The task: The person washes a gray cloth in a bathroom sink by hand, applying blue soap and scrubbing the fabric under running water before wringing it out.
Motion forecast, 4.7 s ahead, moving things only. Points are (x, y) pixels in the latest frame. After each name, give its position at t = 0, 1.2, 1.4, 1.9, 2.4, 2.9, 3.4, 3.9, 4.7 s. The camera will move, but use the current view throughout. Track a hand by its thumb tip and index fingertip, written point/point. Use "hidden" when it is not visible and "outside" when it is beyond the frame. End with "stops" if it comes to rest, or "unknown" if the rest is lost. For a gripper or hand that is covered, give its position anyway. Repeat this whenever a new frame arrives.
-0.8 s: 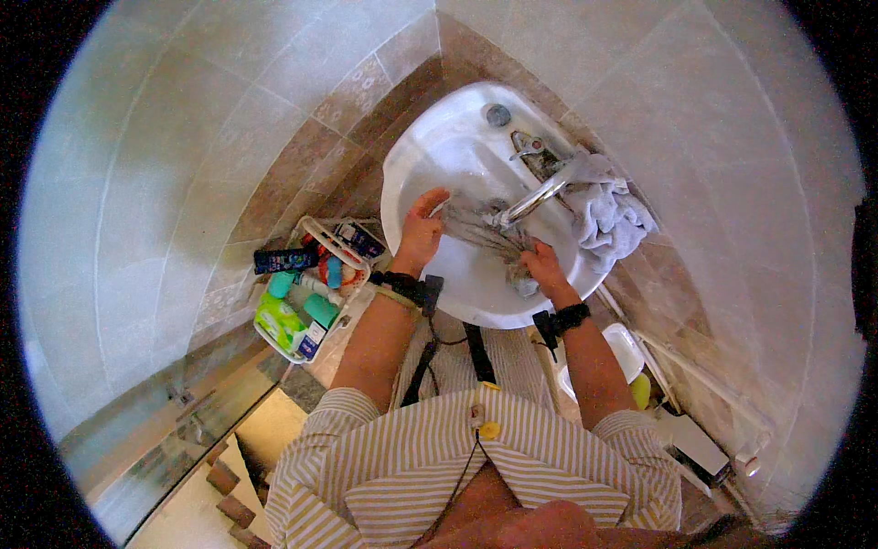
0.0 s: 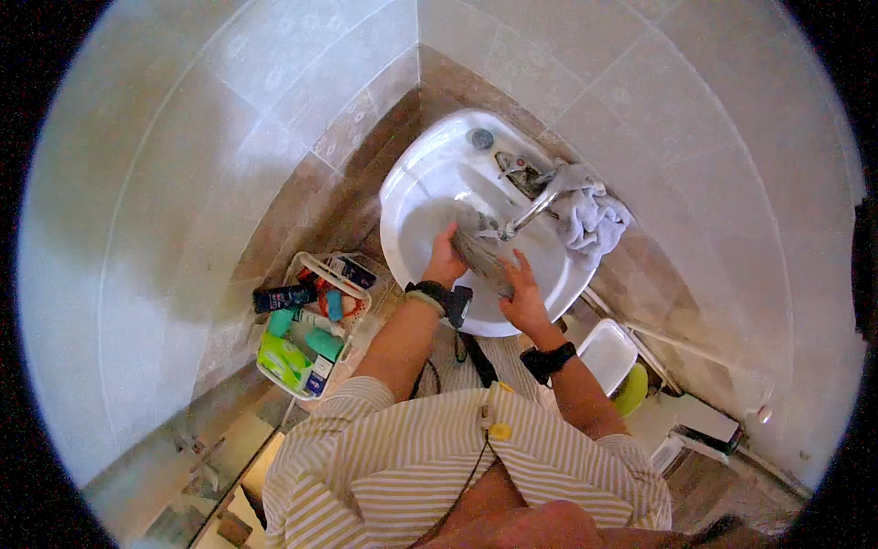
wet gray cloth: (479, 248) (492, 237) (489, 242) (472, 257) (481, 255) (481, 256) (471, 252) (464, 257) (492, 276)
left hand: (458, 221)/(478, 218) (503, 249)/(497, 221) (491, 243)/(488, 220) (462, 217)/(472, 224) (455, 222)/(469, 225) (479, 258)/(475, 227) (481, 240)/(476, 236) (460, 234)/(458, 236) (497, 268)/(491, 243)
right hand: (510, 292)/(503, 264) (504, 233)/(488, 227) (488, 236)/(478, 232) (477, 251)/(476, 250) (495, 267)/(490, 254) (488, 261)/(475, 255) (456, 265)/(458, 260) (537, 236)/(552, 226) (493, 278)/(477, 276)

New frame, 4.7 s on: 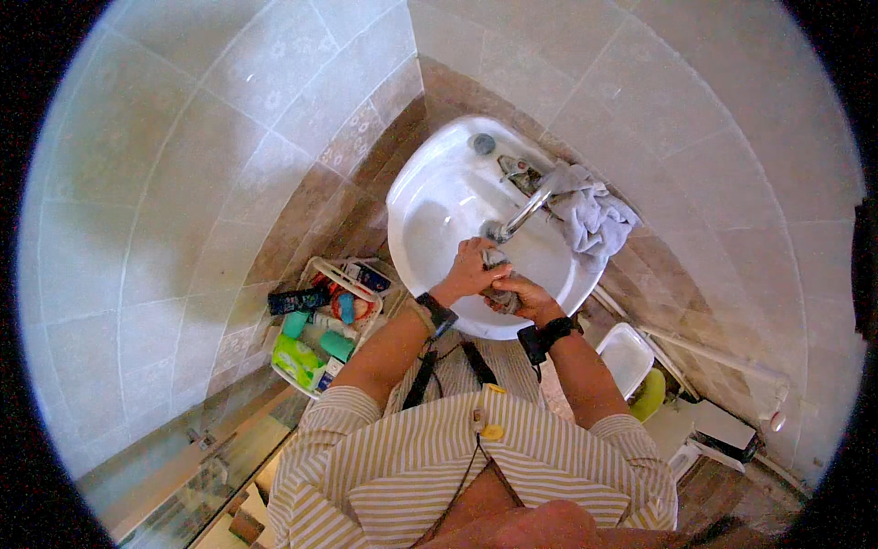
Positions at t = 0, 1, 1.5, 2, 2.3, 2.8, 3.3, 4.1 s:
wet gray cloth: (498, 279) (489, 268) (548, 296) (521, 265) (505, 247) (515, 226) (554, 254) (636, 414)
left hand: (502, 271)/(497, 246) (487, 285)/(492, 263) (529, 290)/(537, 270) (519, 260)/(514, 257) (510, 258)/(504, 253) (510, 253)/(465, 226) (493, 287)/(472, 250) (452, 325)/(445, 308)
right hand: (498, 280)/(484, 279) (500, 275)/(497, 257) (532, 298)/(533, 293) (520, 260)/(513, 251) (507, 257)/(503, 248) (521, 241)/(516, 218) (557, 263)/(554, 253) (653, 424)/(644, 408)

